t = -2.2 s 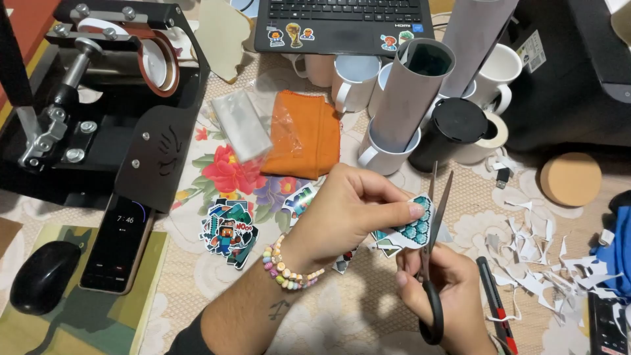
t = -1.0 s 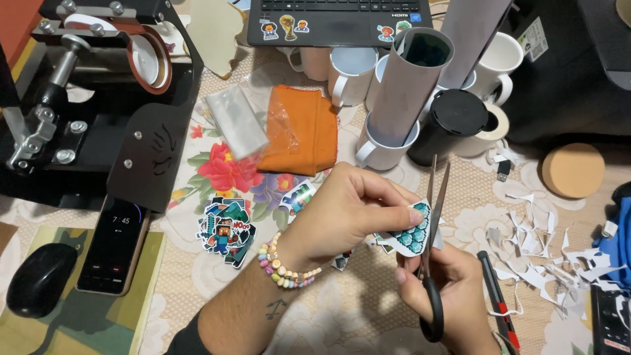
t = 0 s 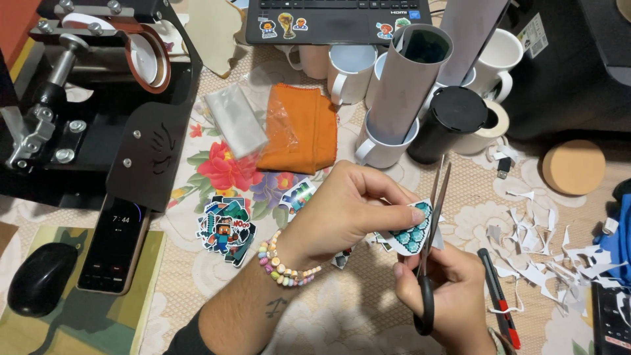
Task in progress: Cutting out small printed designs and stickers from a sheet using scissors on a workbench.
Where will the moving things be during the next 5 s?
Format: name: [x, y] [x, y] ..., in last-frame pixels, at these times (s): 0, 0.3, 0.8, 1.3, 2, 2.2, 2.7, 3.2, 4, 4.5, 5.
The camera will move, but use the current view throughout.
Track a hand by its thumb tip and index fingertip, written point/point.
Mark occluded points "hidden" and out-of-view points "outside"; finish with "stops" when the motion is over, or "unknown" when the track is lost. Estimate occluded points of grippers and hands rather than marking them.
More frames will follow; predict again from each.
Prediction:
black-handled scissors: [425, 251] [436, 251] [452, 246] [438, 254] [443, 253] [443, 253] [439, 252] [436, 256] [491, 244] [480, 241] [443, 253]
teal diamond pile sticker: [412, 231] [415, 231] [399, 210] [415, 215] [420, 221] [420, 221] [412, 218] [401, 215] [405, 231] [434, 228] [431, 234]
left hand: [423, 216]/[421, 219] [425, 218]/[418, 220] [421, 215]/[420, 148] [444, 225]/[420, 253] [449, 233]/[425, 259] [451, 236]/[426, 262] [442, 235]/[436, 242] [421, 236]/[410, 236] [424, 258]/[408, 238] [445, 224]/[424, 246] [443, 229]/[441, 230]
right hand: [397, 267]/[406, 272] [403, 265]/[412, 269] [414, 260]/[423, 255] [401, 269]/[414, 276] [406, 265]/[422, 275] [406, 267]/[422, 275] [405, 268]/[421, 280] [406, 281]/[419, 284] [440, 269]/[460, 272] [432, 254]/[451, 260] [404, 269]/[412, 263]

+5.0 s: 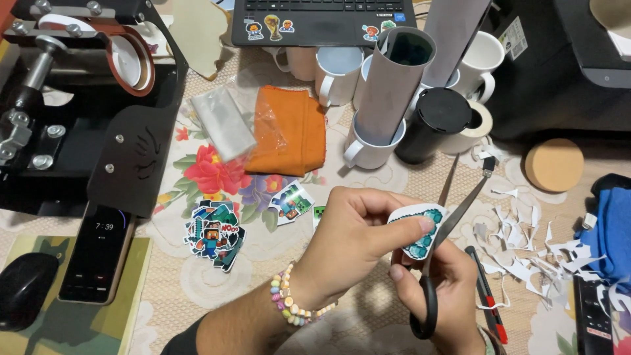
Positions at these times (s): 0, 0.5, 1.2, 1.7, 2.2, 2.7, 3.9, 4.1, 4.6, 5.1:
black-handled scissors: [432, 248] [435, 250] [438, 249] [440, 252] [435, 252] [431, 265] [441, 239] [439, 240] [433, 242] [434, 238]
teal diamond pile sticker: [419, 229] [422, 231] [423, 234] [422, 239] [412, 236] [391, 239] [416, 205] [414, 205] [407, 202] [413, 192]
left hand: [431, 223]/[429, 225] [433, 226]/[431, 232] [437, 229]/[436, 228] [437, 236]/[440, 224] [426, 234]/[431, 225] [405, 243]/[406, 236] [434, 216]/[419, 249] [435, 213]/[417, 249] [424, 216]/[395, 237] [422, 197]/[386, 225]
right hand: [395, 265]/[402, 259] [397, 263]/[401, 248] [400, 262]/[405, 243] [405, 270]/[408, 245] [404, 274]/[420, 279] [402, 289]/[427, 298] [405, 258]/[420, 264] stops

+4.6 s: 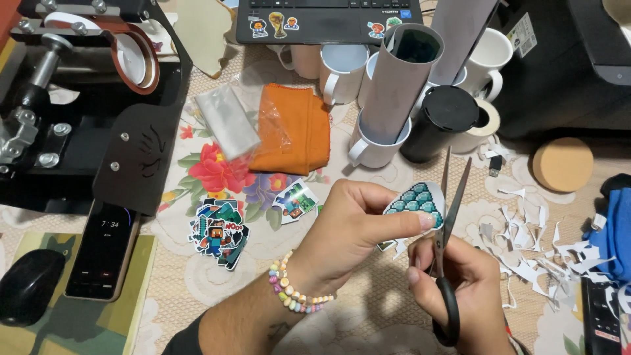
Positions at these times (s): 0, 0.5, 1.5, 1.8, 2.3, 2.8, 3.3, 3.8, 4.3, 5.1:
black-handled scissors: [441, 247] [442, 243] [431, 243] [430, 247] [430, 249] [433, 253] [435, 253] [441, 253] [444, 257] [453, 238]
teal diamond pile sticker: [416, 207] [422, 196] [408, 195] [410, 211] [412, 218] [415, 229] [420, 233] [423, 242] [419, 245] [420, 234]
left hand: [433, 222]/[403, 243] [431, 202]/[394, 230] [422, 205]/[421, 187] [421, 201]/[419, 211] [424, 207]/[423, 214] [427, 220]/[425, 220] [431, 226]/[428, 225] [435, 235]/[432, 232] [431, 236]/[427, 234] [434, 225]/[433, 224]
right hand: [408, 269]/[423, 272] [409, 265]/[426, 271] [399, 269]/[415, 273] [398, 270]/[412, 273] [399, 271]/[414, 276] [403, 273]/[417, 280] [406, 271]/[414, 275] [413, 274]/[413, 264] [420, 282]/[432, 287] [429, 261]/[435, 262]

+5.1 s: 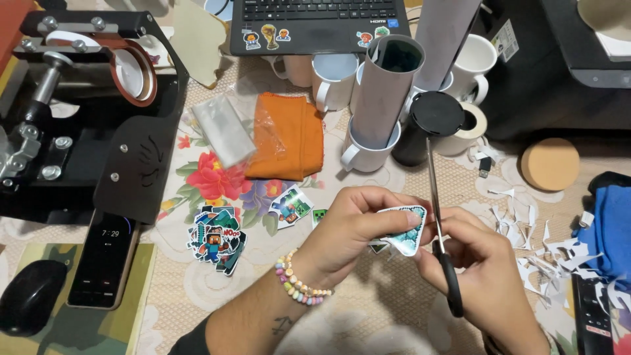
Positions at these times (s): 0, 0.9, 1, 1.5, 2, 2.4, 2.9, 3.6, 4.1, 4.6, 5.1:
black-handled scissors: [439, 232] [418, 261] [420, 255] [432, 245] [380, 221] [398, 218] [526, 243] [437, 232] [432, 216] [437, 206] [463, 219]
teal diamond pile sticker: [405, 228] [238, 235] [233, 238] stops
pixel hearts strip sticker: hidden [336, 243] [336, 243] [336, 243] [334, 243] hidden hidden [332, 242] [345, 255] [341, 244] [334, 241]
bunch of white paper trimmings: hidden [377, 237] [377, 237] [377, 237] [377, 237] [384, 231] [509, 252] hidden hidden hidden hidden
left hand: [417, 218]/[417, 218] [223, 230]/[207, 202] [228, 233]/[222, 212] [330, 246]/[327, 243] [329, 250]/[332, 228] [345, 235]/[352, 224] [373, 255]/[359, 246] [337, 256]/[323, 235] [338, 256]/[338, 256] [339, 253]/[337, 248] [334, 246]/[335, 237]
right hand: [417, 255]/[423, 255] [402, 280]/[407, 275] [398, 270]/[403, 265] [400, 255]/[406, 246] [383, 241]/[382, 238] [385, 241]/[394, 238] [494, 252]/[506, 249] [414, 249]/[426, 245] [413, 230]/[421, 229] [425, 218]/[431, 216] [442, 228]/[453, 223]

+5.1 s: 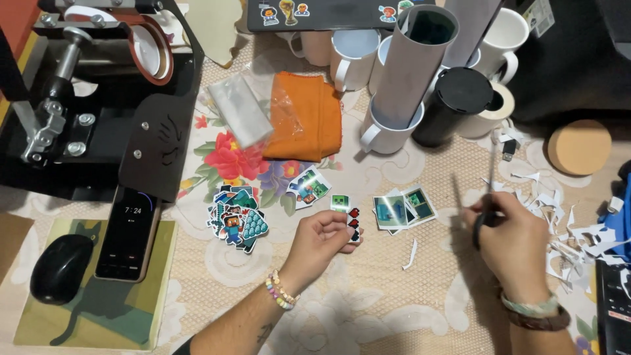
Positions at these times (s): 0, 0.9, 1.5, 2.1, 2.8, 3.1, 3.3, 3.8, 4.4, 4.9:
black-handled scissors: [485, 205] [429, 240] [424, 254] [505, 221] [447, 243] [447, 243] [448, 244] [446, 243] [431, 246] [431, 243]
pixel hearts strip sticker: [353, 226] [352, 236] [357, 244] [426, 227] [434, 233] [438, 234] [438, 234] [436, 231] [430, 222] [431, 223]
left hand: [353, 230]/[353, 221] [351, 229]/[353, 216] [363, 235]/[366, 227] [423, 229]/[422, 223] [441, 228]/[432, 240] [444, 230]/[435, 245] [444, 230]/[434, 244] [444, 222]/[439, 231] [435, 213]/[433, 219] [435, 216]/[432, 219]
right hand: [463, 214]/[474, 209] [415, 254]/[425, 255] [400, 264]/[407, 247] [447, 233]/[471, 235] [406, 265]/[426, 268] [407, 262]/[422, 264] [407, 264]/[422, 264] [407, 263]/[427, 268] [387, 254]/[394, 239] [384, 249]/[390, 222]

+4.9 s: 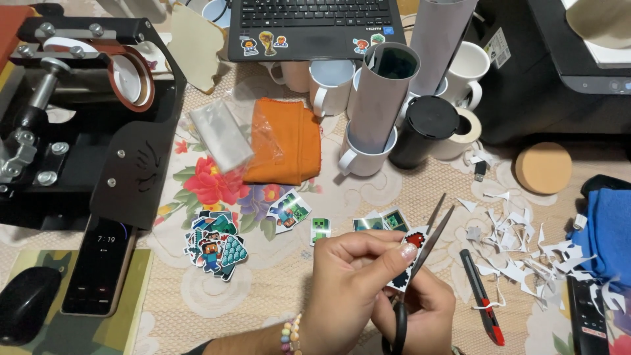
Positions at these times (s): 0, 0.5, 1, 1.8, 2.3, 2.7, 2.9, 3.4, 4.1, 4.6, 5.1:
black-handled scissors: [410, 276] [409, 275] [410, 273] [417, 275] [416, 272] [415, 271] [415, 272] [416, 268] [455, 266] [456, 262] [446, 261]
left hand: [411, 251]/[408, 254] [410, 250]/[407, 257] [410, 248]/[407, 255] [415, 252]/[415, 257] [414, 252]/[411, 253] [414, 251]/[412, 253] [415, 252]/[412, 252] [414, 249]/[413, 252] [407, 236]/[404, 241] [411, 240]/[408, 244] [407, 242]/[404, 241]
right hand: [364, 283]/[370, 254] [366, 283]/[371, 262] [366, 283]/[370, 256] [380, 287]/[382, 254] [377, 283]/[381, 252] [380, 284]/[381, 253] [381, 285]/[382, 253] [376, 280]/[380, 261] [407, 273]/[428, 280] [409, 275]/[427, 278] [399, 270]/[421, 277]

